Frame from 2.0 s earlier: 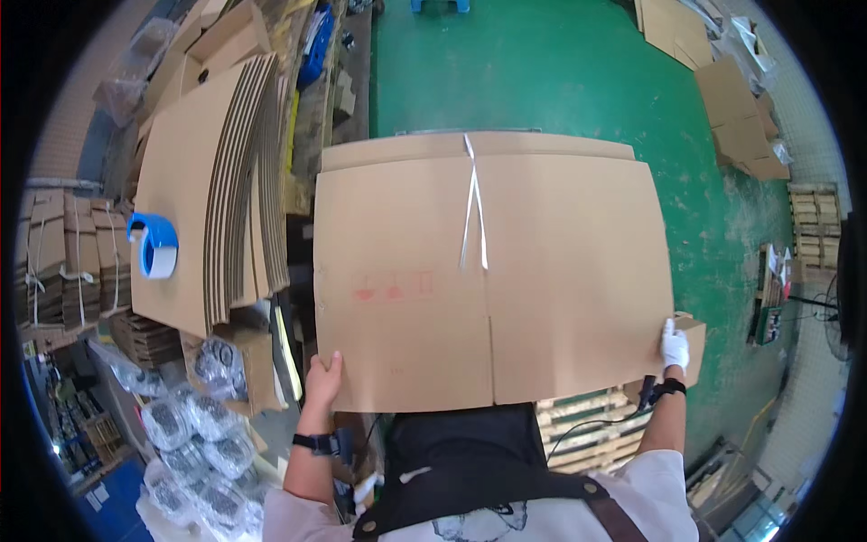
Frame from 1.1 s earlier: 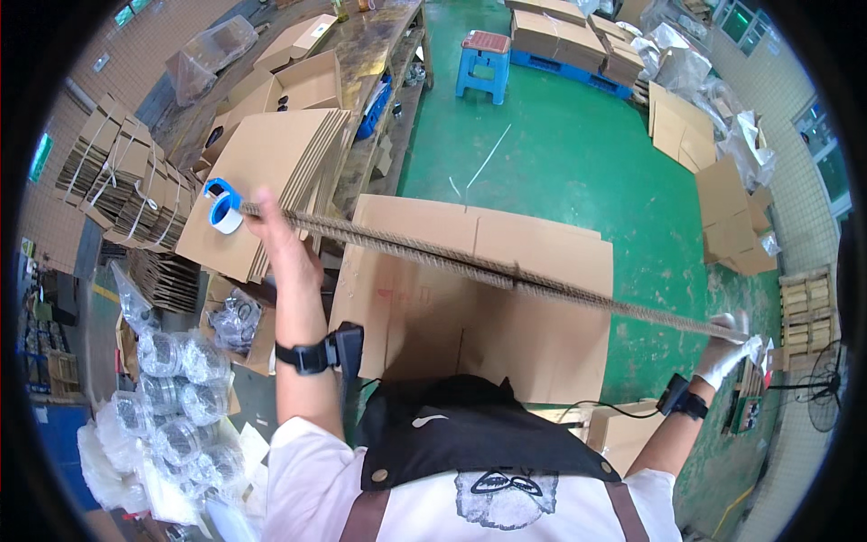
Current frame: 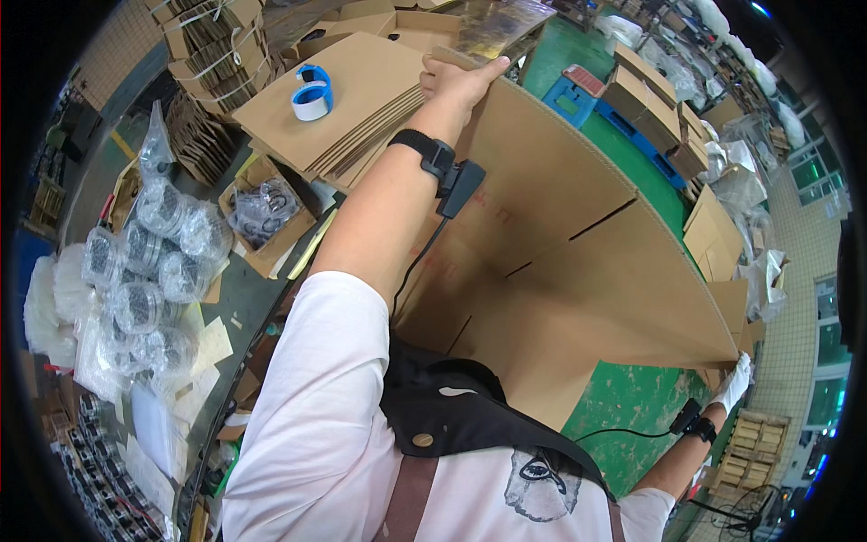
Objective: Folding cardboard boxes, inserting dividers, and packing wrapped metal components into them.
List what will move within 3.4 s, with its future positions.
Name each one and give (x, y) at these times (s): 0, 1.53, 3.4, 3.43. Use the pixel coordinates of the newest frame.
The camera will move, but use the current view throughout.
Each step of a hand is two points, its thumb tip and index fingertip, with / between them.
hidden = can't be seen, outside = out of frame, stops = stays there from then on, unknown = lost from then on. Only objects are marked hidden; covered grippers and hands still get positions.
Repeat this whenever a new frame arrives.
large cardboard box: (569, 241) (606, 295) (539, 317) (535, 319)
left hand: (507, 65)/(424, 65) (491, 117)/(484, 122) (449, 420)/(482, 358) (452, 393)/(486, 339)
right hand: (747, 357)/(739, 352) (696, 323)/(705, 328) (602, 352)/(601, 318) (600, 354)/(598, 321)

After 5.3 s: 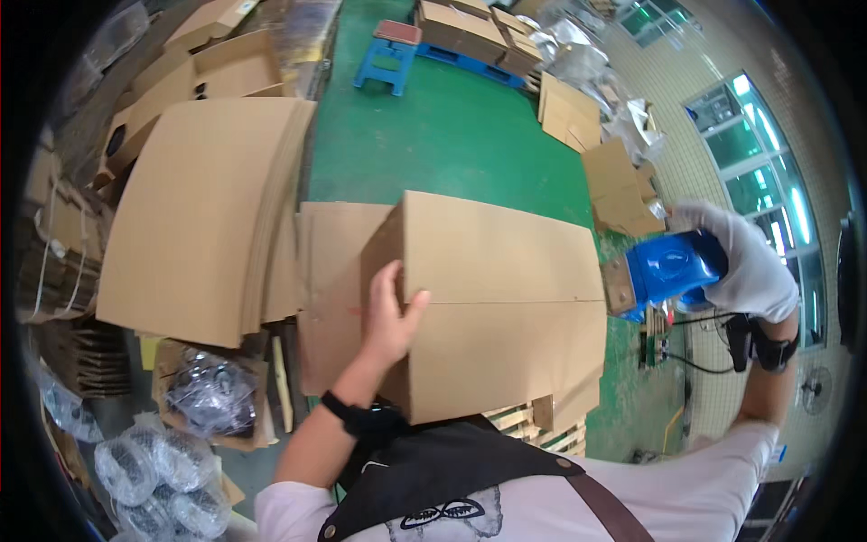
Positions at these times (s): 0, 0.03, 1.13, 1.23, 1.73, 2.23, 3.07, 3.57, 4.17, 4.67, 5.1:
large cardboard box: (488, 305) (492, 306) (490, 314) (490, 314) (508, 308) (514, 314) (507, 259) (532, 305) (497, 289) stops
blue tape dispenser: (667, 274) (672, 285) (505, 306) (476, 307) (500, 307) (624, 319) (653, 323) (676, 326) (272, 480) (259, 502) (259, 502)
flat cardboard sheet: (190, 217) (190, 217) (190, 217) (190, 217) (190, 217) (190, 217) (190, 217) (190, 217) (190, 217) (169, 226) (164, 231)
left hand: (426, 295)/(400, 264) (424, 295)/(398, 265) (396, 276)/(396, 286) (352, 286)/(353, 293) (472, 257)/(461, 259) (465, 275)/(461, 236) (219, 398)/(264, 356) (515, 355)/(499, 328) (303, 490)/(285, 494) unknown
right hand: (673, 283)/(658, 209) (696, 303)/(685, 238) (522, 321)/(512, 283) (496, 334)/(477, 288) (507, 312)/(506, 316) (629, 316)/(632, 320) (606, 328)/(607, 324) (662, 343)/(652, 334) (233, 344)/(212, 291) (227, 331)/(228, 307) (249, 331)/(252, 329)

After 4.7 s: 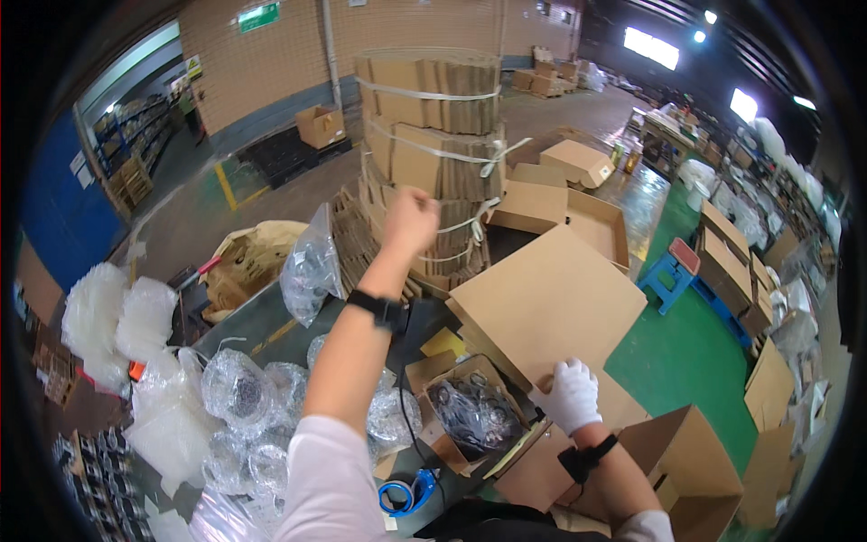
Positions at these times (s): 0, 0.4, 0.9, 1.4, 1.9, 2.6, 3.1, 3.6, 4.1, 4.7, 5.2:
large cardboard box: (664, 477) (664, 477) (664, 477) (664, 477) (664, 477) (664, 477) (664, 477) (664, 477) (652, 503) (636, 481) (641, 479)
flat cardboard sheet: (549, 305) (537, 303) (579, 301) (548, 298) (737, 325) (713, 530) (713, 530) (713, 530) hidden hidden hidden
cardboard divider grid: hidden (334, 264) (374, 259) (333, 301) (337, 360) (707, 443) (766, 468) (734, 477) (652, 505) (610, 480) (648, 478)
left hand: (428, 211)/(422, 211) (351, 285)/(347, 299) (374, 306)/(370, 312) (308, 295)/(312, 304) (311, 442)/(322, 408) (653, 497)/(675, 444) (695, 537)/(717, 514) (719, 506)/(729, 455) (588, 512)/(584, 504) (584, 541)/(584, 539) (344, 513)/(321, 505)
right hand: (541, 392)/(554, 381) (548, 403)/(552, 404) (628, 391)/(656, 347) (534, 376)/(541, 351) (804, 434)/(816, 416) (724, 535)/(755, 491) (738, 510)/(767, 478) (727, 526)/(753, 486) (693, 508)/(707, 499) (622, 512)/(614, 496) (715, 531)/(704, 519)

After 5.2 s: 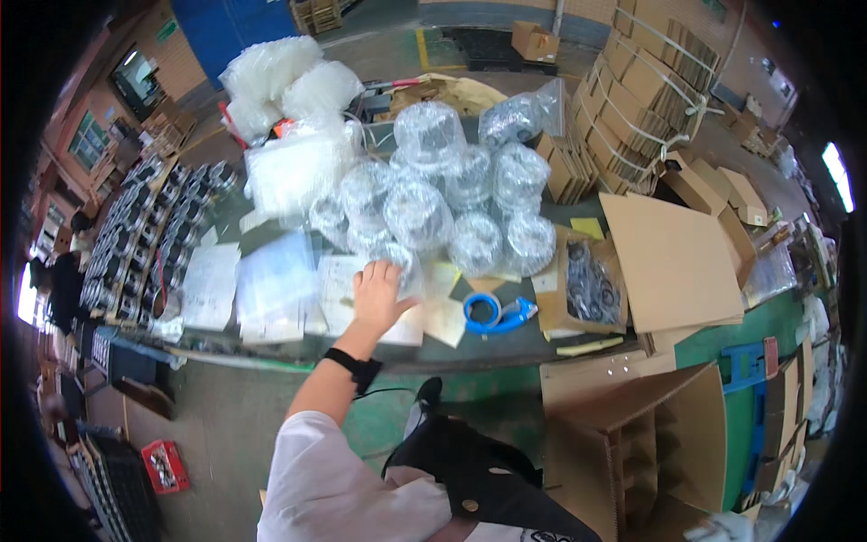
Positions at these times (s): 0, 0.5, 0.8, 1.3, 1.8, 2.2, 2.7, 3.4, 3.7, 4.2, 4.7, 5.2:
bubble-wrapped metal component: (393, 268) (399, 313) (398, 322) (709, 446) (634, 411) (638, 416) stops
bubble-wrapped metal component: (417, 217) (434, 212) (560, 255) (675, 406) (664, 402) stops
bubble-wrapped metal component: (520, 173) (520, 173) (520, 173) (520, 173) (520, 173) (520, 173) (528, 169) (693, 437) (674, 438) stops
bubble-wrapped metal component: (475, 244) (475, 244) (475, 244) (475, 244) (475, 244) (475, 244) (478, 241) (652, 329) (683, 434) (610, 432) stops
left hand: (419, 297)/(407, 274) (405, 333)/(394, 311) (384, 332)/(390, 314) (661, 461)/(680, 448) (613, 428)/(620, 424) (632, 440)/(631, 434) (471, 275)/(479, 251) (632, 363)/(637, 323) (659, 455)/(677, 427) (594, 449)/(603, 430) (657, 431)/(642, 423) (467, 203)/(455, 170)
right hand: (709, 530)/(704, 513) (415, 218)/(419, 221) (569, 289)/(575, 267) (665, 410)/(669, 409) (712, 447)/(711, 441) (710, 379)/(710, 372) (516, 174)/(520, 174) (691, 443)/(691, 443) (643, 424)/(643, 425) (657, 428)/(651, 417) (738, 439)/(726, 415) (525, 258)/(539, 233)

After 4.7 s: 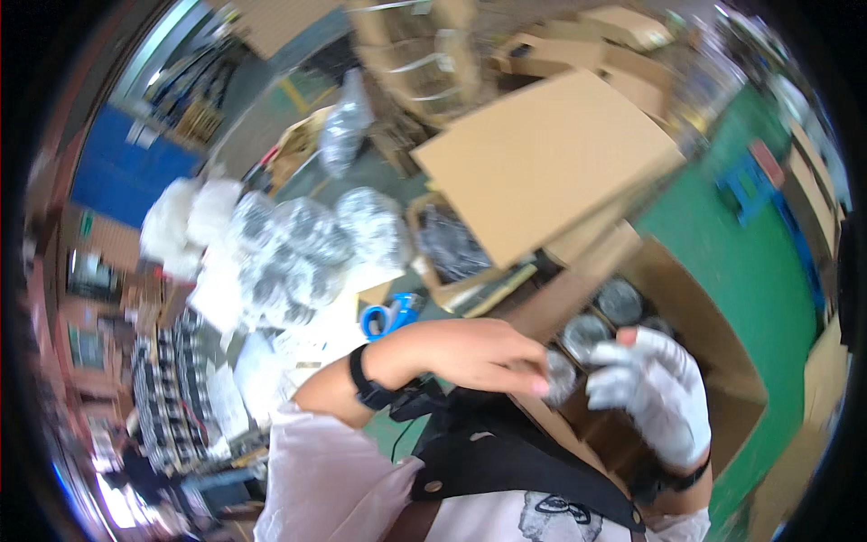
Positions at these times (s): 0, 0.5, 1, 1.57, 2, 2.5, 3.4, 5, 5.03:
bubble-wrapped metal component: (375, 228) (394, 235) (430, 255) (654, 353) (620, 365) (620, 373) stops
bubble-wrapped metal component: (255, 220) (255, 220) (255, 214) (225, 235) (608, 405) (572, 410) hidden (586, 416) (586, 416)
bubble-wrapped metal component: hidden hidden hidden hidden hidden hidden (302, 251) (692, 364) (690, 359)
bubble-wrapped metal component: hidden hidden hidden hidden hidden hidden (284, 280) (601, 391) (609, 389)
left hand: (538, 386)/(534, 374) (291, 266)/(264, 254) (283, 210)/(262, 207) (185, 229)/(201, 226) (591, 432)/(607, 399) (545, 424)/(558, 410) (277, 290)/(273, 282) (605, 447)/(614, 404) (615, 441)/(621, 401)
right hand: (657, 373)/(623, 338) (389, 256)/(388, 226) (407, 225)/(401, 222) (653, 365)/(664, 361) (631, 365)/(634, 348) (668, 435)/(668, 421) (312, 236)/(300, 224) (690, 348)/(690, 355) (687, 347)/(687, 352)

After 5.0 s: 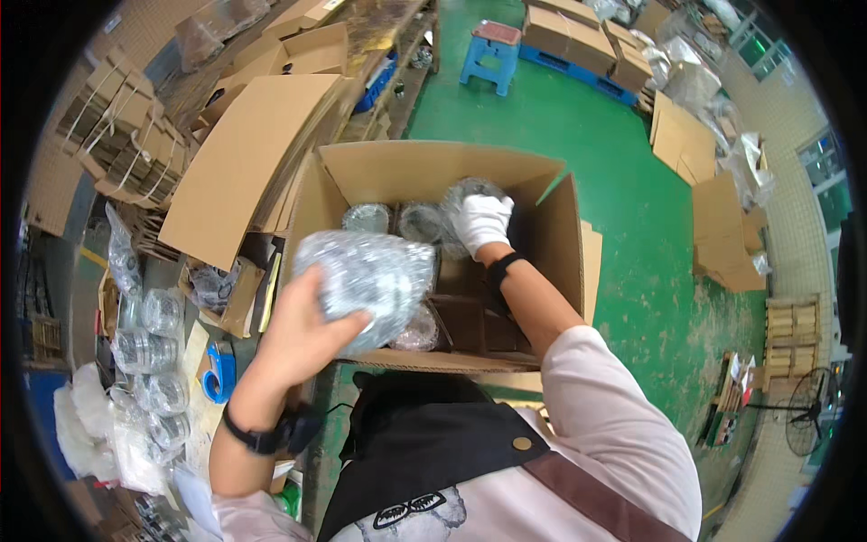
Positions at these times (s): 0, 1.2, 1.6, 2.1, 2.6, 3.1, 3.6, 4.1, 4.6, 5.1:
large cardboard box: (436, 257) (436, 257) (436, 257) (436, 257) (436, 257) (436, 257) (436, 257) (436, 257) (436, 257) (424, 277)
cardboard divider grid: (454, 285) (454, 285) (454, 285) (454, 285) (454, 285) (454, 285) (454, 285) (454, 285) (432, 278) (427, 290)
bubble-wrapped metal component: (473, 213) (459, 227) stops
bubble-wrapped metal component: (363, 285) (463, 279) (456, 277) stops
bubble-wrapped metal component: hidden hidden (108, 369) (130, 347) (220, 229) (519, 230) (514, 235) (504, 230) stops
bubble-wrapped metal component: hidden hidden (136, 438) (162, 426) (140, 436) (220, 318) (375, 257) (507, 274) (503, 285) (503, 285)
left hand: (366, 315)/(348, 280) (436, 306)/(442, 281) (224, 407)/(222, 400) (184, 423)/(183, 422) (176, 452)/(172, 439) (194, 354)/(183, 326) (357, 306)/(355, 278) (508, 290)/(492, 273) (493, 272)/(497, 256) (379, 401)/(381, 372)
right hand: (463, 206)/(470, 211) (574, 279)/(559, 277) (344, 379)/(334, 360) (134, 355)/(135, 349) (229, 215)/(240, 197) (518, 240)/(520, 235) (500, 249)/(502, 236) (692, 304)/(684, 280) (550, 325)/(548, 308) (499, 332)/(501, 328)

